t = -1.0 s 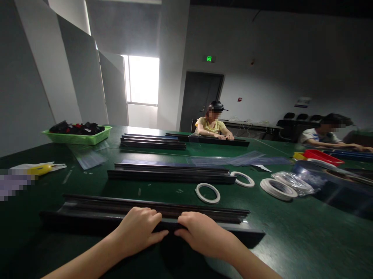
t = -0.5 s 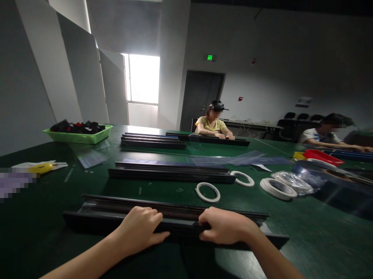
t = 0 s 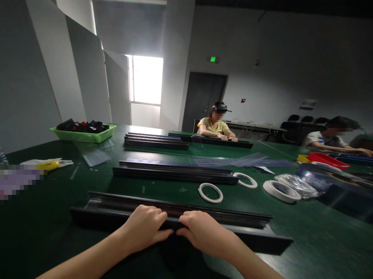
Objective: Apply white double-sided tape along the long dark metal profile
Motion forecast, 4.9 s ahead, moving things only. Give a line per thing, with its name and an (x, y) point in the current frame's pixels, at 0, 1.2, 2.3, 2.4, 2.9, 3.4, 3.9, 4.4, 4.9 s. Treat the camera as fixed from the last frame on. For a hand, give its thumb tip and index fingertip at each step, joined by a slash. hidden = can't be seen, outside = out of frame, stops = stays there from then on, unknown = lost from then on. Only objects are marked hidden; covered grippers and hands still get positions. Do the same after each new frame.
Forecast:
long dark metal profile: (178, 219) (200, 218) (222, 219) (223, 219) (223, 219) (226, 220) (229, 220) (238, 220) (239, 221)
left hand: (168, 228)/(160, 224) (167, 221)/(160, 217) (166, 217)/(161, 214) (167, 217)/(161, 214) (168, 218)/(161, 215) (168, 218)/(162, 214) (167, 218)/(162, 214) (167, 218)/(162, 214) (157, 194)/(157, 197)
right hand: (179, 231)/(182, 232) (190, 229)/(193, 227) (203, 228)/(204, 226) (205, 227)/(205, 227) (185, 224)/(186, 220) (187, 225)/(189, 221) (193, 227)/(192, 223) (202, 229)/(205, 226) (184, 222)/(190, 215)

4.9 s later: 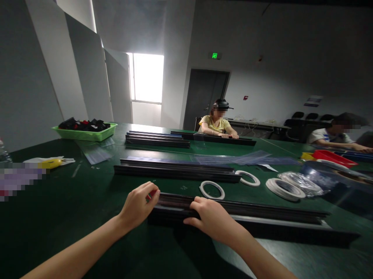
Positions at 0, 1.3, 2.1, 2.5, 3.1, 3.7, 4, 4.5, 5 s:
long dark metal profile: (242, 219) (248, 221) stops
left hand: (158, 192)/(159, 195) (156, 201)/(159, 203) (157, 200)/(158, 202) (158, 202)/(159, 202) (158, 201)/(159, 202) (155, 199)/(154, 199) (158, 202)/(154, 204) stops
right hand: (185, 220)/(191, 213) (181, 227)/(183, 216) stops

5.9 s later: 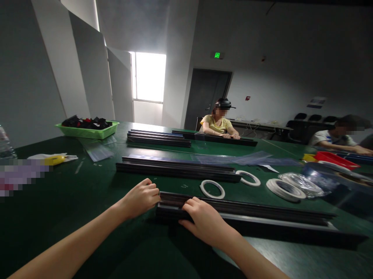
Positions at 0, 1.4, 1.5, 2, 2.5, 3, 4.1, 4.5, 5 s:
left hand: (159, 199)/(156, 201) (158, 200)/(156, 202) (158, 200)/(157, 202) (159, 199)/(158, 202) (160, 202)/(162, 202) (158, 202)/(164, 202) (155, 207)/(170, 201) (154, 207)/(170, 202) (157, 205)/(169, 203)
right hand: (182, 221)/(182, 215) (182, 221)/(182, 215) (182, 221)/(182, 215) (182, 221)/(182, 215) (182, 221)/(182, 215) (182, 221)/(180, 207) (181, 222)/(175, 205) (181, 222)/(173, 202) (181, 223)/(175, 206)

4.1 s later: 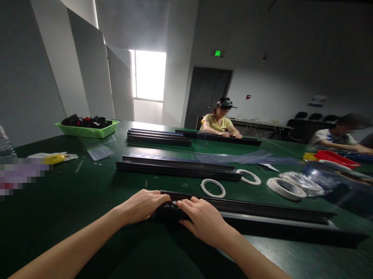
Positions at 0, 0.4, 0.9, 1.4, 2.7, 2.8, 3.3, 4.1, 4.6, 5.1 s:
long dark metal profile: (249, 218) (249, 218) (249, 218) (249, 218) (239, 216) (239, 216) (238, 216) (229, 215) stops
white tape backing strip: (174, 203) (174, 203) (174, 204) hidden (180, 201) stops
left hand: (155, 206)/(171, 201) (155, 206)/(171, 201) (158, 205)/(170, 202) (160, 198)/(165, 199) (157, 212)/(153, 211) (163, 215)/(158, 209) (168, 215)/(165, 210) (160, 214)/(155, 211) (168, 215)/(162, 207) (168, 215)/(162, 209)

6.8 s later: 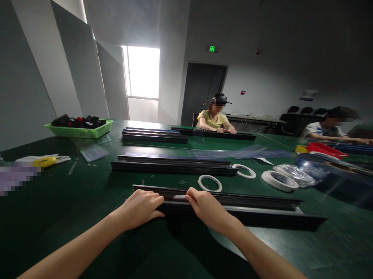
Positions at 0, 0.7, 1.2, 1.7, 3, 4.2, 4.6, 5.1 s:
long dark metal profile: (217, 208) (212, 208) (212, 208) (212, 208) (205, 207) (199, 206) stops

